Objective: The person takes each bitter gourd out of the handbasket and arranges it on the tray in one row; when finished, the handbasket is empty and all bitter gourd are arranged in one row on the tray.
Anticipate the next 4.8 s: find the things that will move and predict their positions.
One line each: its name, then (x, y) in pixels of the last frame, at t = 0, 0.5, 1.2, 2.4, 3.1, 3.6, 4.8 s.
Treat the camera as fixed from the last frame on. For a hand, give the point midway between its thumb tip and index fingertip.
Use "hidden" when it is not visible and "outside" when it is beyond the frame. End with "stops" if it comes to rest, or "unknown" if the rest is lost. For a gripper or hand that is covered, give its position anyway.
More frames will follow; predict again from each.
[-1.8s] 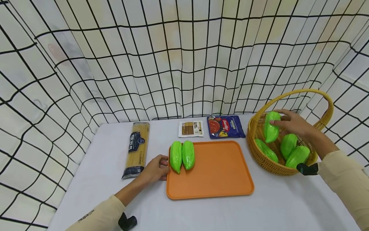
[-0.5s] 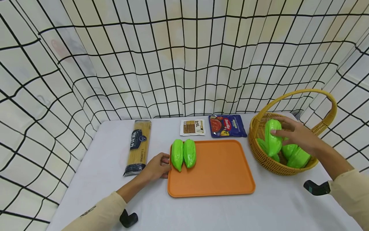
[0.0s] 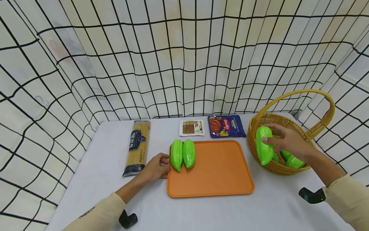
green bitter gourd: (265, 145) (255, 150) (236, 155) (216, 154) (211, 151) (207, 151) (200, 151)
right hand: (255, 133) (244, 138) (226, 142) (206, 143) (201, 139) (197, 140) (192, 142)

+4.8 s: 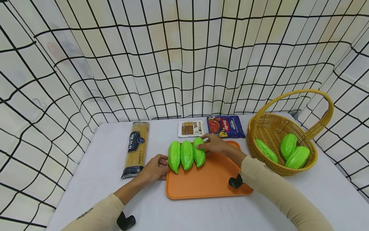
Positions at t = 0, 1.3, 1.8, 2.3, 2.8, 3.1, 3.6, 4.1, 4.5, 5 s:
right hand: (191, 143) (198, 139) (209, 138) (233, 141) (250, 141) (255, 136) (253, 131) (250, 134) (248, 137) (248, 142)

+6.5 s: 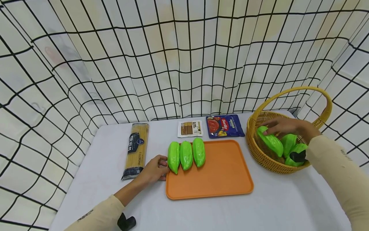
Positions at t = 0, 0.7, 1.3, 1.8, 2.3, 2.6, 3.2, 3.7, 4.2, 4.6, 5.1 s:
green bitter gourd: (272, 141) (273, 139) (275, 142) (274, 145) (270, 151) (264, 154) (253, 157) (246, 160) (239, 160) (233, 160) (228, 157)
right hand: (254, 130) (255, 126) (259, 128) (258, 131) (253, 136) (247, 140) (237, 144) (229, 147) (223, 146) (218, 146) (214, 142)

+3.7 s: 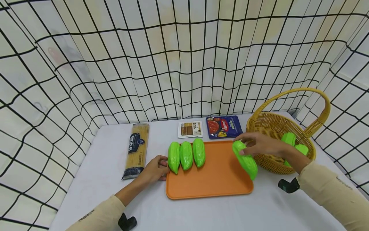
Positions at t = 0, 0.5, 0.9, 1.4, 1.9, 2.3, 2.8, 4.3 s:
green bitter gourd: (246, 160) (239, 160) (233, 159) (228, 157) (222, 154) (218, 154) (213, 153) (211, 153)
right hand: (229, 147) (223, 146) (218, 146) (214, 143) (208, 141) (205, 142) (202, 140) (200, 141)

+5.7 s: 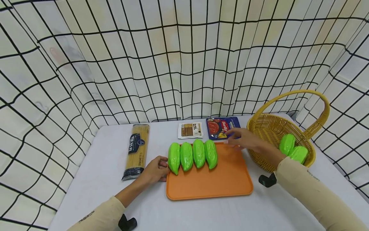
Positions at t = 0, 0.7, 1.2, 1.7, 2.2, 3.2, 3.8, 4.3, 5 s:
green bitter gourd: (287, 144) (287, 144) (287, 144) (287, 144) (282, 144) hidden (276, 141) (276, 142) (271, 141)
right hand: (218, 138) (246, 141) (264, 132) (270, 130) (261, 128) unknown

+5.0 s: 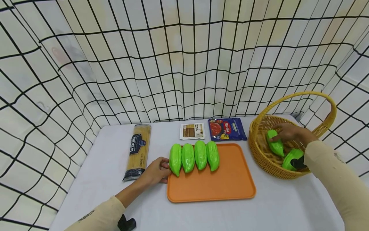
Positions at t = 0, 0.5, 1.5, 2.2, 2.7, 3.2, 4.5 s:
green bitter gourd: (275, 143) (274, 143) (281, 137) (280, 139) (280, 143) (270, 149) (241, 153)
right hand: (263, 135) (260, 135) (269, 127) (268, 126) (267, 130) (256, 135) (229, 139)

